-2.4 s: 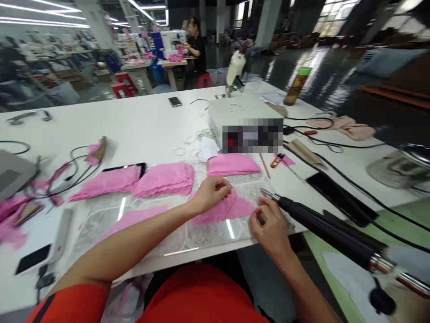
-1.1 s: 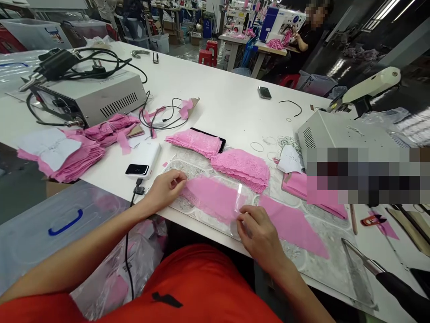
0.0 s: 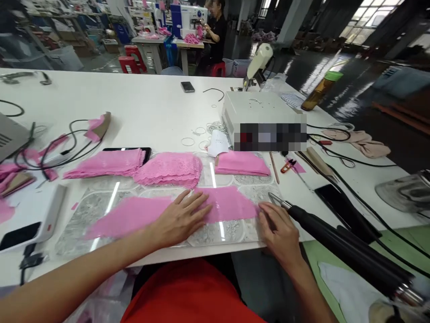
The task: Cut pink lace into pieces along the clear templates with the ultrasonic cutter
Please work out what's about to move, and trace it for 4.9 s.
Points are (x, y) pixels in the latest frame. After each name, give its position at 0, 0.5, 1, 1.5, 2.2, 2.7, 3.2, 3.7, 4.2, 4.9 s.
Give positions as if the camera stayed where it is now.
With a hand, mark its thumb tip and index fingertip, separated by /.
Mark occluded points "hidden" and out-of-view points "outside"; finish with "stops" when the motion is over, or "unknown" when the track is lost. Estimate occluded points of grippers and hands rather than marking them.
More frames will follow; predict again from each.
black-handled ultrasonic cutter: (346, 245) (346, 245) (346, 245) (346, 245) (374, 237) (383, 241) (382, 239) (381, 244) (335, 238) (264, 230)
left hand: (204, 222)/(212, 208) (240, 220)/(253, 208) stops
right hand: (261, 216)/(256, 206) (270, 224)/(264, 211) (268, 223)/(264, 210) (287, 230)/(285, 222) (343, 218)/(351, 211) (341, 229)/(341, 218) (335, 224)/(335, 218) (343, 233)/(344, 222) unknown

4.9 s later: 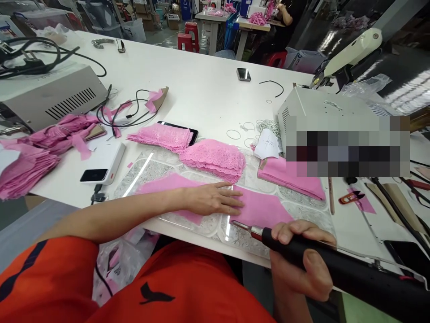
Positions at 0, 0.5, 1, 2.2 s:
black-handled ultrasonic cutter: (359, 275) (348, 270) (327, 268) (266, 251)
left hand: (224, 208)/(240, 220) (223, 208)/(238, 219) (205, 204)/(217, 209) unknown
right hand: (306, 252)/(306, 238) (297, 246)/(298, 238) (292, 254)/(294, 236) (248, 237)/(247, 222)

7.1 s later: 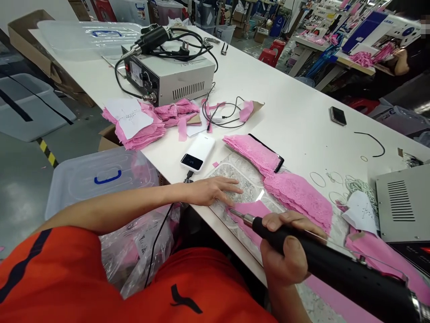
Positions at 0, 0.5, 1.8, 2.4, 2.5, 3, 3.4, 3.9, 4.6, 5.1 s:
black-handled ultrasonic cutter: (336, 268) (329, 262) (334, 247) (408, 257) (397, 251) (383, 244) (379, 241) outside outside outside
left hand: (213, 194)/(232, 209) (215, 195)/(231, 210) (215, 193)/(229, 208) (238, 208)/(252, 213) (244, 212)/(256, 214) (249, 216)/(256, 214) (248, 216)/(256, 214) (258, 217)/(268, 214) (256, 215)/(267, 211) (276, 276)/(293, 271)
right hand: (286, 233)/(295, 228) (281, 229)/(289, 227) (284, 218)/(292, 216) (350, 220)/(359, 220) (344, 218)/(352, 217) (331, 213)/(339, 211) (328, 210)/(335, 212) outside (419, 280)/(424, 281) outside

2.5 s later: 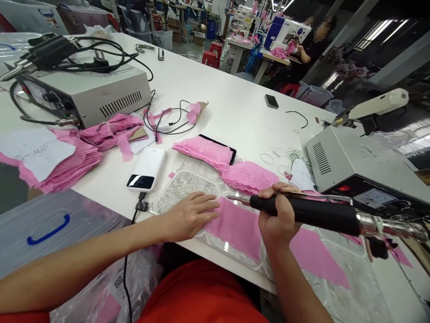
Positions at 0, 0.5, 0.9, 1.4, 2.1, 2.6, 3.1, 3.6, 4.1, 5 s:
black-handled ultrasonic cutter: (312, 211) (304, 208) (301, 207) (395, 251) (389, 251) (414, 278) (407, 277) (410, 277) (418, 285) (418, 294)
left hand: (208, 218)/(220, 215) (214, 220)/(221, 214) (213, 220)/(221, 214) (222, 218)/(230, 210) (220, 216)/(230, 207) (248, 269)/(260, 257) (254, 279)/(265, 265) stops
right hand: (278, 195)/(283, 192) (268, 194)/(274, 191) (266, 193)/(271, 192) (339, 223)/(342, 217) (334, 225)/(337, 224) (357, 251)/(359, 244) (347, 250)/(349, 243) (350, 251)/(354, 245) (352, 258)/(355, 249) (353, 263)/(353, 254)

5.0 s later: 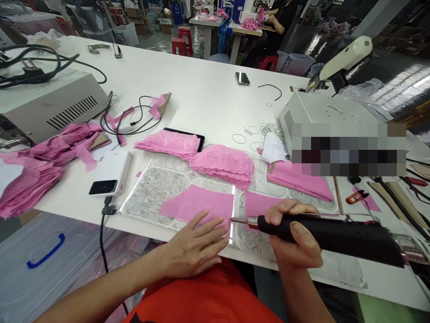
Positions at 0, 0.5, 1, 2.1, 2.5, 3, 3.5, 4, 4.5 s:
black-handled ultrasonic cutter: (339, 237) (302, 210) (296, 204) (263, 194) (233, 188) (230, 186) (221, 191) (228, 191) (284, 201)
left hand: (218, 255)/(229, 240) (186, 211)/(195, 202) (182, 211)/(189, 202) (169, 223)/(176, 212) (164, 227)/(172, 215) (165, 227)/(171, 215) (163, 230)/(168, 216) (161, 230)/(167, 218) (164, 234)/(171, 224)
right hand: (293, 222)/(292, 214) (264, 194)/(269, 191) (260, 190)/(265, 190) (232, 183)/(237, 180) (207, 182)/(211, 180) (206, 181)/(210, 179) (196, 187)/(200, 182) (202, 185)/(207, 180) (246, 191)/(249, 183)

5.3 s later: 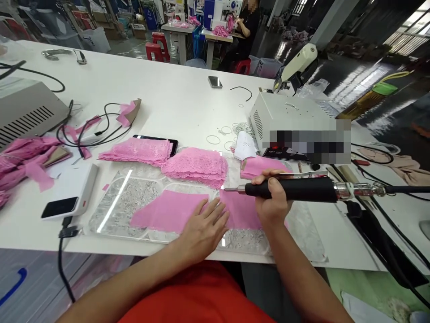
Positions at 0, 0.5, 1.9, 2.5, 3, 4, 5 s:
black-handled ultrasonic cutter: (301, 188) (293, 187) (361, 206) (353, 204) (407, 232) outside (412, 238)
left hand: (227, 225)/(230, 214) (228, 227)/(230, 215) (228, 216)/(231, 205) (228, 224)/(230, 209) (227, 225)/(232, 214) stops
right hand: (270, 179)/(273, 175) (264, 178)/(267, 174) (323, 191)/(327, 189) (316, 190)/(320, 186) (356, 212)/(358, 207) (374, 228)/(377, 222) (352, 214)/(357, 209)

